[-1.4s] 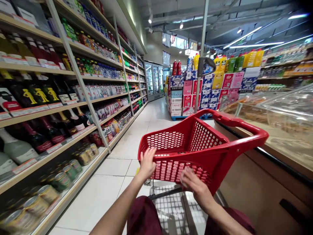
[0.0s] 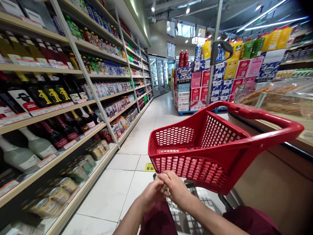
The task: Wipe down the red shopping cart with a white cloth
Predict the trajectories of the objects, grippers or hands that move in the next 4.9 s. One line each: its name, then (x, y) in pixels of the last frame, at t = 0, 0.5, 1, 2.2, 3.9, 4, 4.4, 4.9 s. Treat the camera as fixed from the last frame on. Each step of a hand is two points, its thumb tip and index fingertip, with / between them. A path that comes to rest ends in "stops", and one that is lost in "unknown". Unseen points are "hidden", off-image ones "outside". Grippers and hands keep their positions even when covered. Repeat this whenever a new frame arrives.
red shopping cart: (198, 150) (197, 150) (200, 147) (201, 144) (197, 139) (197, 139) (191, 140) (192, 140)
white cloth: (162, 184) (162, 168) (176, 157) (207, 153) (254, 147) (292, 115) (276, 111) (232, 126)
left hand: (164, 185)/(168, 185) (152, 165)/(157, 152) (159, 163)/(164, 150) (187, 164)/(190, 146) unknown
right hand: (165, 191)/(157, 179) (164, 177)/(158, 173) (182, 170)/(173, 165) (215, 168)/(205, 161) (280, 164)/(264, 151) (301, 145)/(293, 125) (275, 128)/(258, 121) (246, 134)/(231, 130)

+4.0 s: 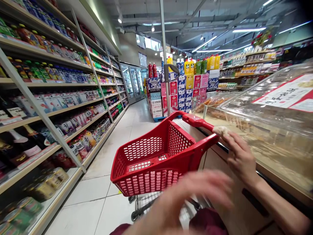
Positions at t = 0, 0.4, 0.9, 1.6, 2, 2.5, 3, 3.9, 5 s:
white cloth: (220, 131) (212, 127) (187, 142) (191, 138) (180, 144) (191, 135) (190, 135) (172, 146) (174, 145)
left hand: (177, 186)/(171, 162) (161, 176)/(164, 158) (161, 175)/(164, 157) (161, 176)/(165, 157) (157, 176)/(160, 158) (157, 177)/(161, 159) (150, 178)/(153, 161) (151, 179)/(155, 162) (148, 180)/(153, 165)
right hand: (228, 153)/(221, 140) (213, 141)/(203, 135) (196, 149)/(186, 145) (200, 146)/(190, 141) (195, 149)/(185, 145) (195, 146)/(185, 140) (194, 145)/(185, 139) (182, 149)/(173, 147) (180, 153)/(171, 149)

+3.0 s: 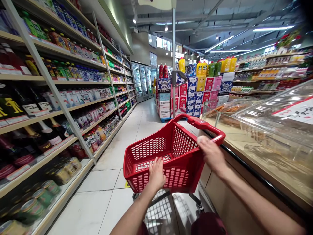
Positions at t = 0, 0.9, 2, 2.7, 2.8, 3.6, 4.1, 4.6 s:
red shopping cart: (166, 159) (167, 157) (169, 156) (169, 159) (170, 158) (170, 156) (167, 152) (167, 152)
white cloth: (202, 140) (183, 149) (185, 148) (177, 154) (188, 146) (193, 141) (163, 157) (164, 161)
left hand: (161, 177)/(163, 161) (162, 178)/(165, 162) (158, 178)/(163, 164) (157, 178)/(162, 165) (158, 177)/(163, 165) (146, 174)/(148, 166) (152, 172)/(155, 165) (154, 185)/(153, 173)
right hand: (206, 150)/(197, 144) (193, 153)/(183, 149) (190, 156)/(181, 152) (191, 159)/(181, 155) (195, 155)/(185, 150) (196, 155)/(186, 146) (175, 162)/(164, 158) (172, 168)/(162, 162)

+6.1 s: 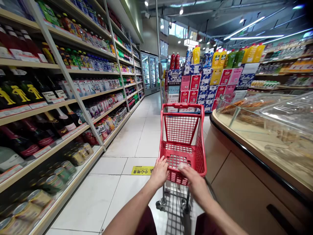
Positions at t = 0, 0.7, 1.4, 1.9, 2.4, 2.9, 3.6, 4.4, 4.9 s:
white cloth: (182, 167) (200, 161) (198, 161) (186, 162) (201, 161) (180, 162) (180, 161) (203, 165) (223, 163)
left hand: (168, 170)/(169, 167) (171, 174)/(176, 165) (176, 177)/(180, 165) (173, 178)/(178, 164) (169, 178)/(173, 163) (167, 178)/(172, 163) (167, 178)/(171, 163) (191, 177)/(187, 176) (178, 155)/(178, 149)
right hand: (191, 177)/(179, 167) (203, 176)/(193, 163) (203, 172)/(193, 161) (201, 175)/(190, 165) (206, 173)/(196, 160) (193, 175)/(183, 165) (191, 173)/(181, 165) (215, 174)/(205, 163) (232, 178)/(222, 164)

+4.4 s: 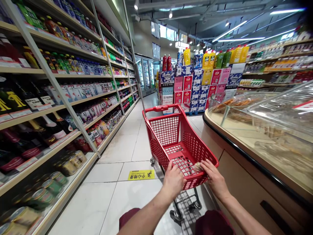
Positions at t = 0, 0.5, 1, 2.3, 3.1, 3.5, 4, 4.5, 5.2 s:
red shopping cart: (175, 147) (174, 154) (176, 156) (170, 154) (171, 154) (170, 152) stops
white cloth: (198, 166) (217, 163) (219, 164) (158, 150) (190, 149) (200, 147) (197, 150) (213, 149) (212, 148)
left hand: (187, 181)/(182, 179) (172, 159)/(172, 152) (169, 163)/(167, 151) (132, 157)/(134, 146) (139, 158)/(138, 145) (157, 160)/(159, 149) (160, 163)/(162, 150) stops
right hand: (210, 175)/(200, 164) (226, 178)/(217, 164) (220, 176)/(213, 160) (165, 159)/(155, 151) (191, 160)/(182, 148) (201, 157)/(193, 147) (209, 162)/(200, 150) (211, 159)/(203, 147) (211, 161)/(203, 148)

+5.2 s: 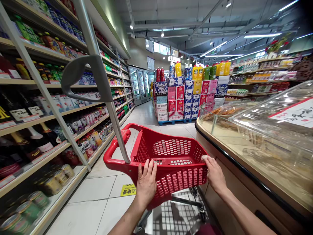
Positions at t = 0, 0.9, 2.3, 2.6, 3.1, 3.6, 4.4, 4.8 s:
white cloth: (204, 158) (200, 182) (170, 169) (165, 181) (137, 167) (135, 196) (168, 157) (177, 155)
left hand: (154, 178)/(157, 163) (155, 178)/(157, 163) (156, 184)/(158, 167) (137, 182)/(138, 166) (122, 179)/(125, 161) (122, 181)/(125, 162) (154, 174)/(156, 160) (159, 173)/(158, 159)
right hand: (205, 171)/(196, 158) (210, 193)/(200, 183) (182, 189)/(172, 178) (177, 193)/(165, 183) (149, 186)/(140, 180) (142, 197)/(133, 195) (181, 167)/(171, 159) (187, 168)/(178, 160)

